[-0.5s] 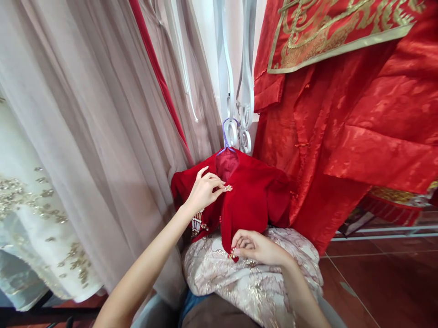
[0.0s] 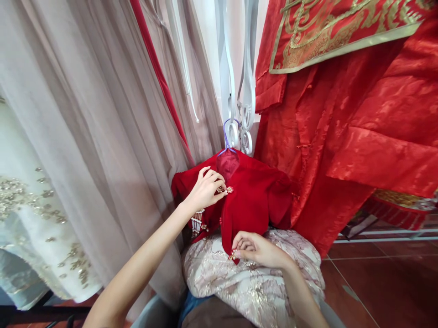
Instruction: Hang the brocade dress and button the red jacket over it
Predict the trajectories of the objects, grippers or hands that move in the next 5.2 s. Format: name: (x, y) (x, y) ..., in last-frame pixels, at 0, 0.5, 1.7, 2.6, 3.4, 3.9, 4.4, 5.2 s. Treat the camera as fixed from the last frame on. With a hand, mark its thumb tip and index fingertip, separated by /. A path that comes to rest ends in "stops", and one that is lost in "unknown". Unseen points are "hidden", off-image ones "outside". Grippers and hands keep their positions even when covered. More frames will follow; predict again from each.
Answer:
red velvet jacket: (233, 199) (234, 199) (235, 199) (234, 200) (231, 175) (226, 175) (184, 231) (184, 231)
pink brocade dress: (250, 274) (250, 274) (250, 274) (250, 274) (250, 274) (250, 274) (242, 249) (245, 257)
left hand: (227, 193)/(226, 191) (228, 194)/(226, 190) (227, 191)/(229, 192) (227, 187)/(224, 190) (192, 190)/(182, 174) (174, 172)/(173, 173) (182, 178)/(191, 179) (173, 198)/(173, 196)
right hand: (232, 254)/(234, 250) (232, 254)/(234, 250) (241, 262)/(239, 253) (240, 256)/(239, 247) (256, 180)/(276, 167) (260, 172)/(269, 166) (274, 170)/(272, 170) (292, 186)/(292, 187)

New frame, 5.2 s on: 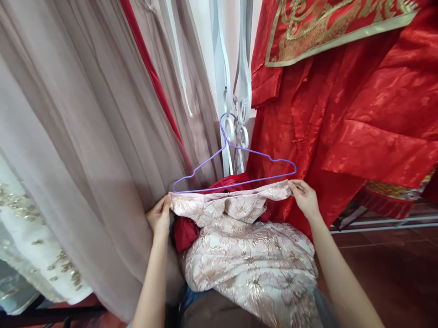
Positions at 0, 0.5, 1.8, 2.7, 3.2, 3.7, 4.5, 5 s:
red velvet jacket: (222, 186) (222, 186) (222, 186) (222, 186) (222, 186) (222, 186) (182, 230) (179, 226)
pink brocade dress: (243, 253) (243, 253) (240, 253) (239, 254) (238, 255) (239, 255) (235, 241) (235, 241)
left hand: (170, 197)/(169, 194) (210, 175)/(209, 177) (207, 169)/(207, 171) (161, 183)/(162, 185) (161, 178)/(163, 179) (164, 174)/(166, 174) (195, 205)/(193, 199) (188, 196)/(188, 197)
right hand: (288, 182)/(288, 182) (288, 177)/(287, 179) (264, 164)/(264, 165) stops

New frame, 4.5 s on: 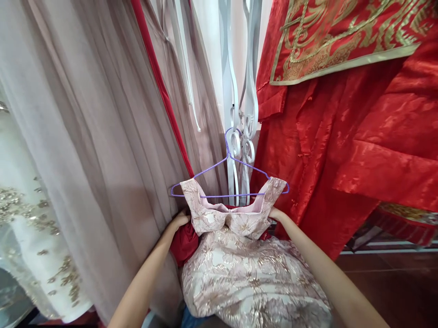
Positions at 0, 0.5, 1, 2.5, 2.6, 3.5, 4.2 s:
red velvet jacket: (185, 243) (183, 239) (225, 202) (224, 189) (224, 189) (236, 182) (237, 201)
left hand: (199, 217)/(196, 210) (193, 207)/(192, 209) (188, 190)/(192, 190) (190, 168)/(188, 168) (188, 168)/(187, 168) (177, 174)/(166, 174) (214, 211)/(214, 205)

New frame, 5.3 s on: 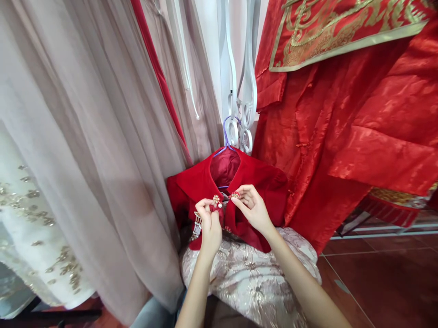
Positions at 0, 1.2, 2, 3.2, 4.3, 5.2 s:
left hand: (214, 210)/(211, 205) (222, 207)/(220, 197) (224, 198)/(223, 197) (212, 200)/(222, 207) (207, 219)/(207, 221) (198, 210)/(194, 212)
right hand: (232, 199)/(238, 194) (231, 196)/(229, 193) (230, 196)/(226, 192) (237, 221)/(236, 222) (238, 228)/(246, 225) (203, 219)/(202, 213)

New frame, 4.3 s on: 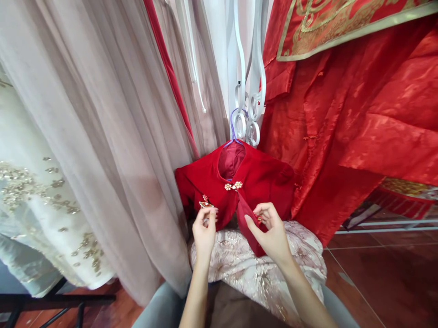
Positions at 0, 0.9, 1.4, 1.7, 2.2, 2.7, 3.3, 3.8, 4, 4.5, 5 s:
left hand: (215, 210)/(215, 213) (206, 202)/(202, 204) (204, 200)/(204, 201) (208, 202)/(206, 200) (208, 204)/(207, 199) (211, 213)/(208, 211) (215, 225)/(212, 222) (216, 223)/(214, 222) stops
right hand: (247, 218)/(254, 216) (212, 211)/(211, 205) (211, 201)/(208, 199) (212, 201)/(208, 199) (210, 201)/(209, 197) (219, 209)/(216, 205) (227, 231)/(227, 226) (222, 222)/(215, 217) (223, 221)/(216, 219) (222, 221)/(213, 214) (220, 222)/(212, 213)

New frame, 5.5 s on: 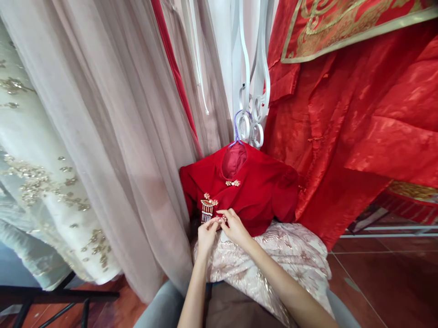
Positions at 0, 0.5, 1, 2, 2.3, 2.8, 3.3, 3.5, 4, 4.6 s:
left hand: (220, 222)/(220, 220) (184, 217)/(187, 219) (219, 225)/(217, 222) (222, 223)/(216, 222) (210, 204)/(211, 202) (214, 202)/(210, 201) (213, 202)/(212, 200) (215, 203)/(212, 201) (221, 200)/(220, 197) (237, 187)/(237, 188)
right hand: (223, 221)/(215, 213) (263, 207)/(258, 205) (234, 225)/(230, 222) (225, 225)/(225, 224) (226, 230)/(228, 229) (226, 232)/(227, 231) (226, 235)/(228, 234) (229, 235)/(231, 234) (241, 245)/(243, 244) (257, 245)/(256, 245)

